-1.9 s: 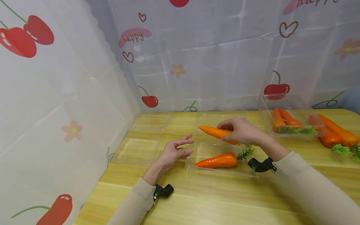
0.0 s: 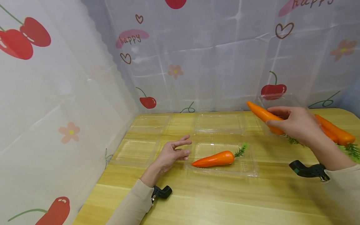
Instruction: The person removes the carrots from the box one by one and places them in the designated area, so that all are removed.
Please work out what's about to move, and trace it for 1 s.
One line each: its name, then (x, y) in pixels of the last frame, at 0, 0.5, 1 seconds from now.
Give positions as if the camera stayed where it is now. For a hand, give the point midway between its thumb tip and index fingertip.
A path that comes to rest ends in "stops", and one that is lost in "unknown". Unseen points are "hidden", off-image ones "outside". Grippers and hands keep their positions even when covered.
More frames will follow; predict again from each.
orange toy carrot: (267, 117) (284, 115) (299, 115)
right hand: (267, 116) (286, 113) (304, 113)

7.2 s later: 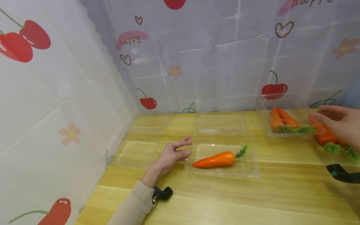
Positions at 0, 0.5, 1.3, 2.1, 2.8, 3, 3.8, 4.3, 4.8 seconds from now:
right hand: (319, 108) (286, 118) (251, 134) (230, 142) (219, 147) (219, 150) (218, 159) (220, 164) (220, 161)

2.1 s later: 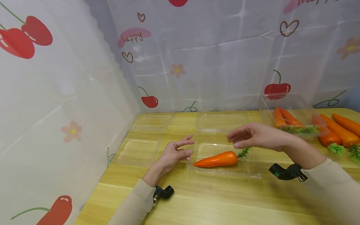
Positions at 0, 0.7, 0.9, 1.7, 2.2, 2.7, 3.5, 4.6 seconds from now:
red-orange toy carrot: (219, 160) (219, 160) (219, 160) (219, 160) (219, 163) (218, 159) (220, 147) (241, 137)
right hand: (232, 142) (221, 146) (221, 150) (219, 159) (222, 164) (222, 160) (222, 149) (241, 138)

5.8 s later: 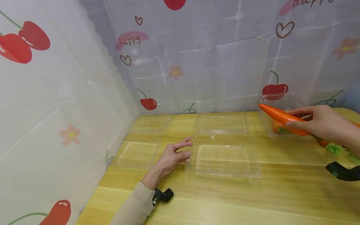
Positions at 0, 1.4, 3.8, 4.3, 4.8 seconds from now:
red-orange toy carrot: (286, 119) hidden hidden (352, 117) (352, 117)

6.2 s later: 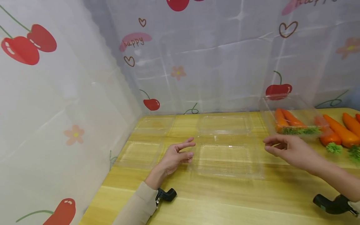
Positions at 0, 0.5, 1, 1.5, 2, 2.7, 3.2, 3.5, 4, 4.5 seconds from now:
open clear plastic clamshell box: (226, 146) (226, 146) (223, 146) (216, 144) (206, 144) (196, 143) (190, 141) stops
left hand: (195, 149) (196, 149) (194, 148) (187, 148) (177, 147) (167, 148) (162, 147) (161, 147) (165, 139) (186, 137)
right hand: (265, 145) (261, 149) (256, 152) (247, 150) (235, 151) (223, 148) (216, 144) (215, 143) (219, 143) (229, 145)

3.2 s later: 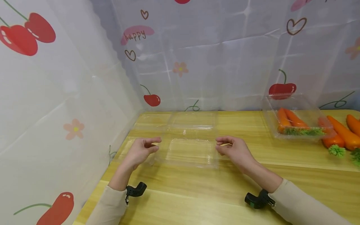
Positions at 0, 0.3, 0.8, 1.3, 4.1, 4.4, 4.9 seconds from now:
left hand: (162, 144) (161, 144) (166, 136) (187, 135) (270, 117) stops
right hand: (217, 143) (216, 142) (220, 142) (230, 144) (297, 136) stops

